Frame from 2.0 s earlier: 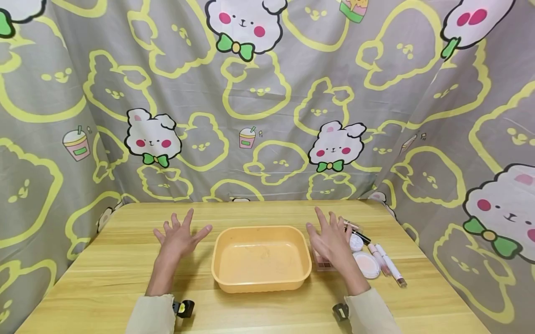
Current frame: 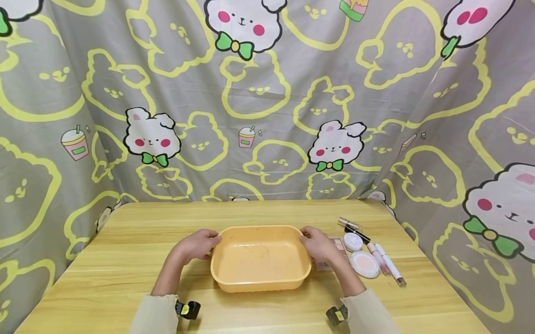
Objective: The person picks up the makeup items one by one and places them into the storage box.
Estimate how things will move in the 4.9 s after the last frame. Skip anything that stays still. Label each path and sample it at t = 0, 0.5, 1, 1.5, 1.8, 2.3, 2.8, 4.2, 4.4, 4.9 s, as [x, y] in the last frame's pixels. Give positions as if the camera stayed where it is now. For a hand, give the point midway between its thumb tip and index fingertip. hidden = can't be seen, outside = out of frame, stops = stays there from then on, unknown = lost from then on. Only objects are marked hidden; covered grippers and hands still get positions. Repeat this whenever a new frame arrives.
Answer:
right hand: [299, 237] [300, 238] [300, 236] [300, 235] [300, 235] [301, 235] [300, 235] [320, 231] [322, 231] [324, 236]

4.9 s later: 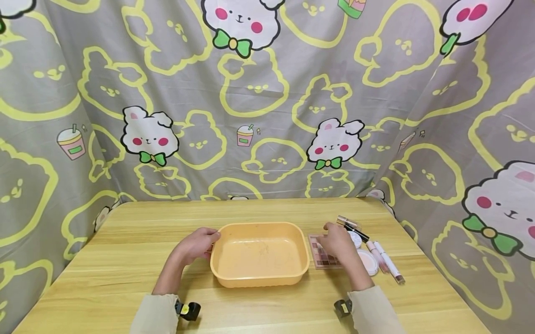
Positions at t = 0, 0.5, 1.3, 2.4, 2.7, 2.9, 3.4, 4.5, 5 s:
right hand: [323, 234] [322, 244] [318, 247] [325, 251] [324, 253] [324, 255] [327, 251] [329, 242] [330, 243]

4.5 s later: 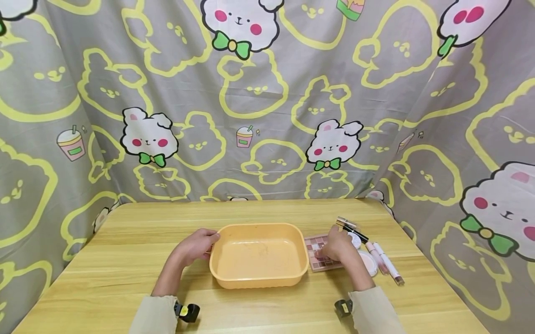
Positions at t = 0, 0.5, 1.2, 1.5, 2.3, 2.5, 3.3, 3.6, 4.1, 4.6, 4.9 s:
eyeshadow palette: [324, 252] [323, 250] [322, 246] [322, 245] [321, 244] [320, 243] [321, 240] [321, 238] [322, 237] [322, 231] [324, 226]
right hand: [328, 243] [329, 244] [331, 235] [331, 232] [331, 227] [332, 229] [333, 228] [333, 225] [333, 225] [334, 216] [337, 211]

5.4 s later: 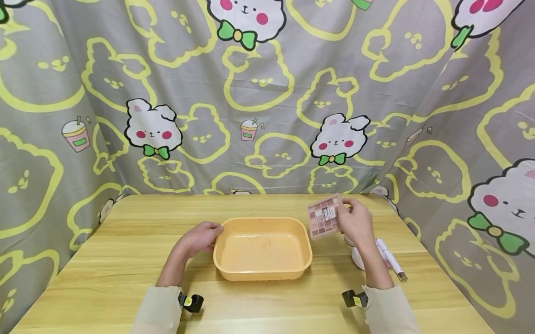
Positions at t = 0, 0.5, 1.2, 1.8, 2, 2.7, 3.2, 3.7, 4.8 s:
eyeshadow palette: [326, 216] [316, 221] [299, 230] [285, 238] [282, 240] [275, 244] [274, 244] [271, 245] [261, 244]
right hand: [341, 202] [331, 207] [310, 216] [294, 224] [291, 225] [283, 230] [282, 230] [279, 231] [271, 233]

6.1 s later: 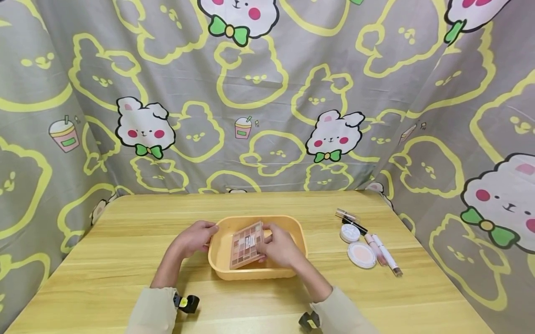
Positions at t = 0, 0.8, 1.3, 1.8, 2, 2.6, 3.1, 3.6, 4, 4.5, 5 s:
right hand: [258, 239] [256, 244] [254, 244] [252, 250] stops

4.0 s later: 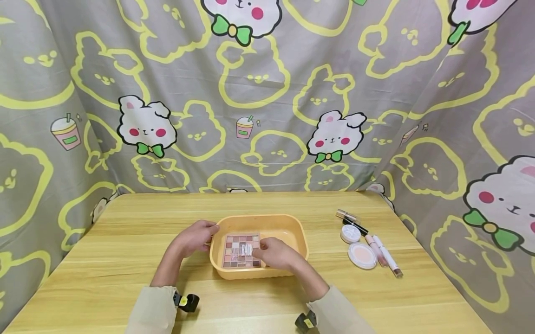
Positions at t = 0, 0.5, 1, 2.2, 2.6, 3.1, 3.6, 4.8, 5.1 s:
right hand: [253, 256] [252, 252] [252, 252] [254, 251] [258, 243] [268, 232] [281, 223] [323, 221] [334, 221]

